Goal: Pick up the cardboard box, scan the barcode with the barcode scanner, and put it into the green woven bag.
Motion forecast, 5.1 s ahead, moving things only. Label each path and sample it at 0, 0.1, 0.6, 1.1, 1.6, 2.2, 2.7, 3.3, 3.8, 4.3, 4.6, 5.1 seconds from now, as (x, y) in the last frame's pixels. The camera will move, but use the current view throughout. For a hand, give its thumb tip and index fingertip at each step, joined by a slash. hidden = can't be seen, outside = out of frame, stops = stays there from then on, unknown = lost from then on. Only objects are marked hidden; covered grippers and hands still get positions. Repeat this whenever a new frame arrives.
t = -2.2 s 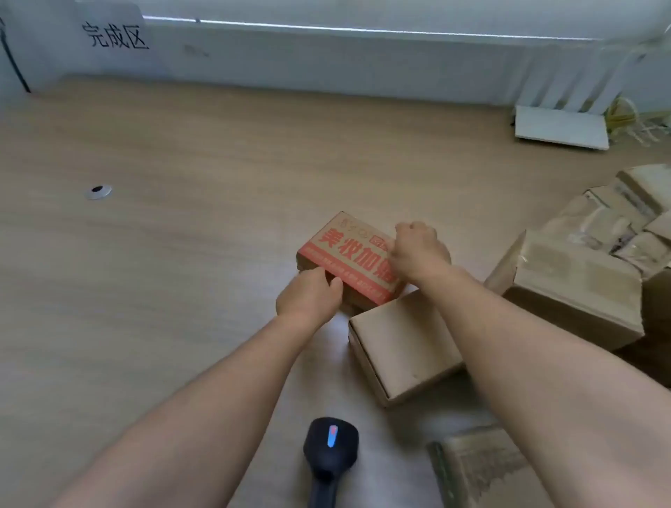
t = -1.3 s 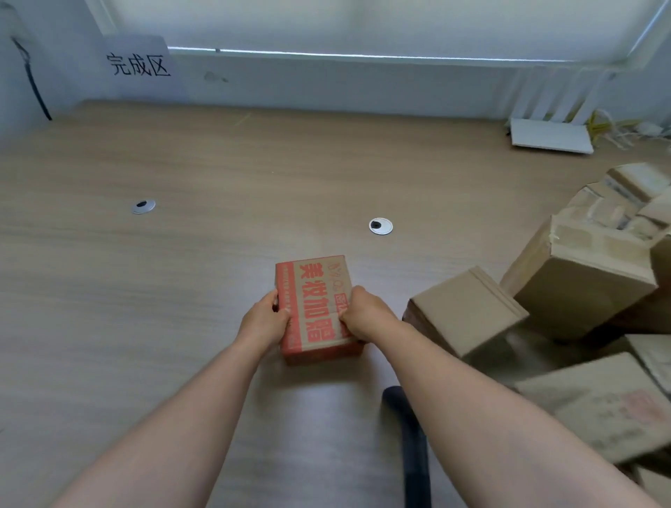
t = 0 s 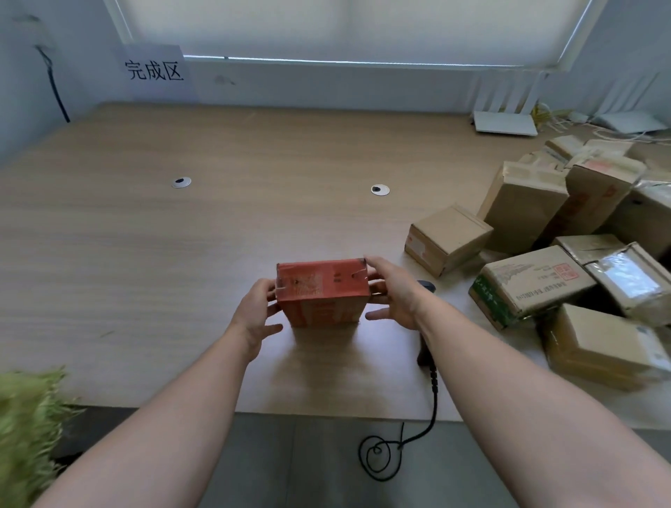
cardboard box with red print: (323, 291) (322, 302) (325, 319) (329, 270) (342, 251) (347, 257) (344, 233) (319, 195) (307, 224) (329, 211) (336, 212) (339, 215)
black barcode scanner: (426, 330) (426, 330) (426, 330) (426, 330) (426, 330) (420, 321) (438, 291) (440, 272) (426, 296) (428, 298) (437, 293) (445, 290)
left hand: (276, 281)/(290, 285) (282, 285)/(287, 288) (295, 340)/(298, 320) (306, 304)/(278, 253) (323, 285)/(297, 231) (330, 287)/(304, 238) (325, 266)/(296, 210) (294, 231)/(269, 170) (278, 200)/(277, 170) (293, 186)/(288, 158) (300, 187)/(295, 159) (301, 191)/(293, 163)
right hand: (363, 259)/(355, 282) (361, 287)/(351, 281) (359, 338)/(346, 317) (360, 281)/(364, 266) (403, 250)/(407, 238) (404, 301)/(421, 274) (422, 274)/(429, 244) (416, 295)/(420, 203) (406, 329)/(394, 233) (414, 332)/(399, 241) (423, 328)/(406, 237) (430, 325)/(422, 225)

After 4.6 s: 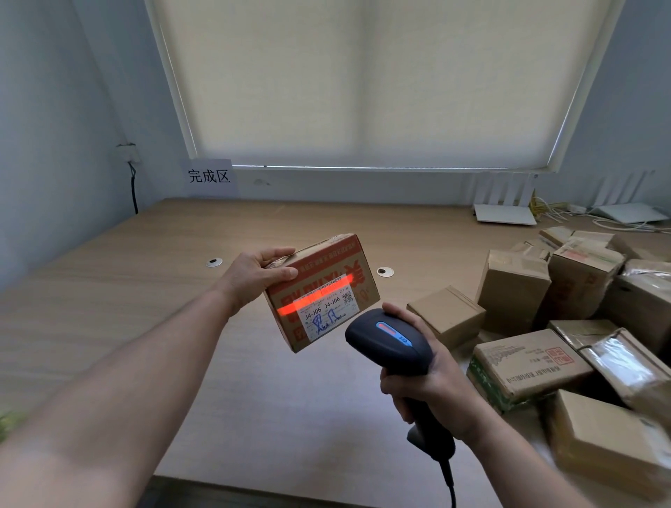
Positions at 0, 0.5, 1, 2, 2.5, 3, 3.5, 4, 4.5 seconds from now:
cardboard box with red print: (322, 291) (324, 294) (217, 318) outside outside hidden hidden hidden hidden
black barcode scanner: (404, 364) (415, 362) (340, 363) outside outside outside outside outside outside
small box with yellow tape: (612, 442) (612, 442) (612, 442) (612, 442) (612, 442) (612, 442) (612, 442) (612, 442) (630, 461)
left hand: (296, 271)/(295, 250) (296, 274)/(294, 253) (181, 322)/(157, 302) outside (5, 464)/(1, 429) (317, 407)/(304, 372) (555, 408)/(527, 368) (655, 437)/(627, 380) (626, 483)/(610, 412)
right hand: (384, 394)/(371, 313) (390, 391)/(384, 304) (320, 391)/(312, 295) outside outside/(63, 419) outside/(411, 379) outside outside outside

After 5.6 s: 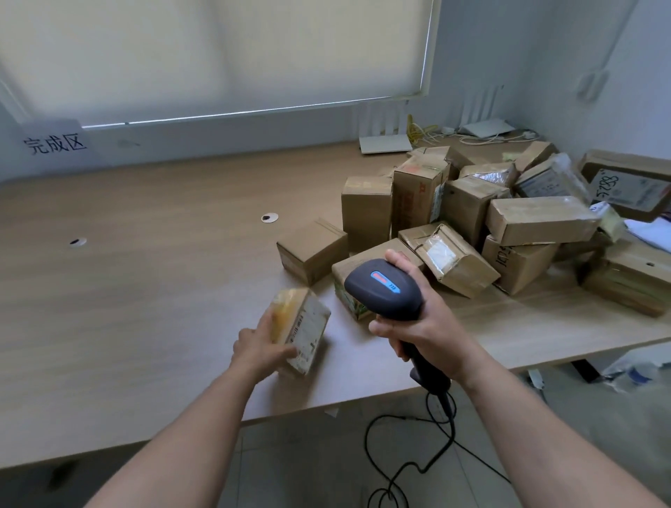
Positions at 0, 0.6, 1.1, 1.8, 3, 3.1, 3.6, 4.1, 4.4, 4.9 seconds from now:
black barcode scanner: (395, 309) (374, 318) (359, 330) (376, 318) (177, 369) (88, 401) outside outside outside (249, 329)
small box with yellow tape: (299, 330) (287, 331) (286, 291) (297, 273) outside outside hidden hidden hidden hidden
left hand: (299, 349)/(275, 305) (281, 345)/(273, 308) (267, 314)/(263, 279) (273, 291)/(274, 256) (39, 432)/outside outside unknown
right hand: (366, 332)/(379, 253) (348, 343)/(358, 262) (333, 354)/(343, 273) (354, 346)/(351, 269) (157, 414)/(127, 298) (65, 455)/(23, 321) outside outside outside (225, 368)/(217, 263)

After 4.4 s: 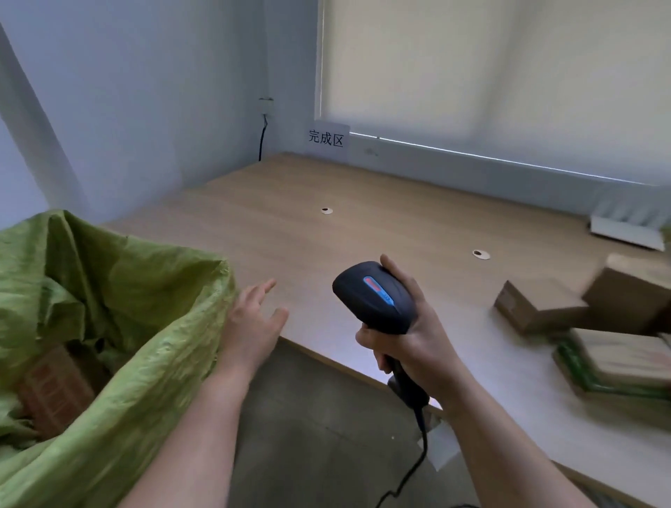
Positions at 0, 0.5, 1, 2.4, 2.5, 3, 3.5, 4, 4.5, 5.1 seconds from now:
black barcode scanner: (382, 317) (630, 351) outside outside outside outside outside outside outside outside
cardboard box with green tape: (616, 364) (616, 364) (616, 364) (604, 372) (589, 366) (582, 354) (578, 302) (568, 306) (569, 282) (595, 289)
left hand: (283, 305)/(274, 276) (500, 326)/(485, 293) (659, 370)/(631, 324) (595, 373)/(564, 354) (566, 358)/(561, 338) (586, 370)/(562, 323) (569, 332)/(553, 286) (566, 342)/(541, 294) (566, 321)/(538, 268) (598, 331)/(559, 270)
right hand: (359, 342)/(372, 259) (602, 370)/(614, 286) outside outside outside outside outside outside outside outside

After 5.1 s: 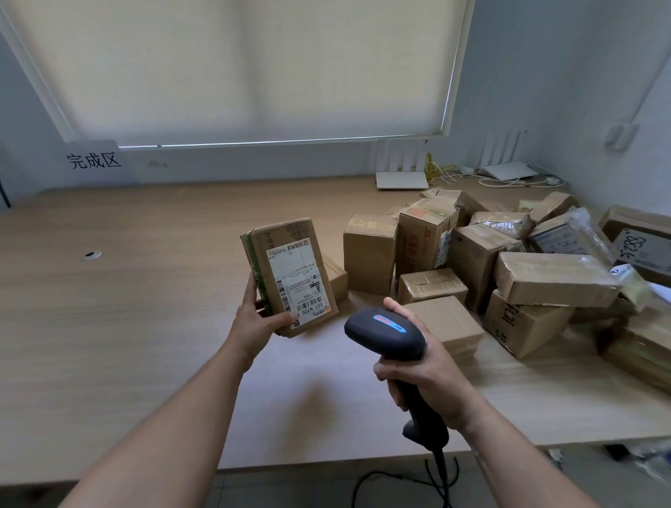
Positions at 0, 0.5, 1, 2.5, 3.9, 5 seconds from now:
black barcode scanner: (398, 356) (379, 344) (226, 358) outside (362, 262) (342, 269)
cardboard box with green tape: (289, 277) (264, 303) (74, 350) hidden hidden hidden
small brown box with handwritten label: (337, 279) (337, 279) (337, 279) (337, 279) (316, 280) (291, 283)
left hand: (298, 320)/(262, 266) (275, 347)/(235, 289) (124, 390)/(37, 334) outside (317, 289)/(299, 255) (297, 294)/(280, 270)
right hand: (373, 377)/(378, 302) (354, 372)/(357, 286) (203, 395)/(196, 288) outside (342, 275)/(358, 229) (322, 281)/(338, 233)

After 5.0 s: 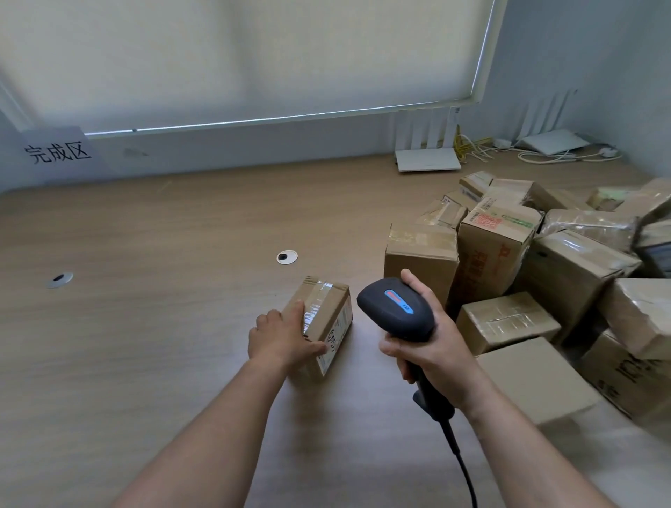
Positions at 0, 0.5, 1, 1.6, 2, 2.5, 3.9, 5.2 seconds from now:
black barcode scanner: (406, 330) (395, 338) (401, 373) (437, 462) outside outside hidden outside
small brown box with handwritten label: (318, 325) (292, 294) (283, 292) (274, 324) (171, 390) outside hidden hidden
left hand: (329, 344)/(301, 306) (290, 337)/(259, 284) (287, 347)/(238, 291) (288, 405)/(219, 337) (170, 495)/(46, 451) unknown
right hand: (375, 350)/(393, 273) (362, 361)/(381, 279) (369, 403)/(375, 299) outside/(405, 357) outside/(267, 430) unknown

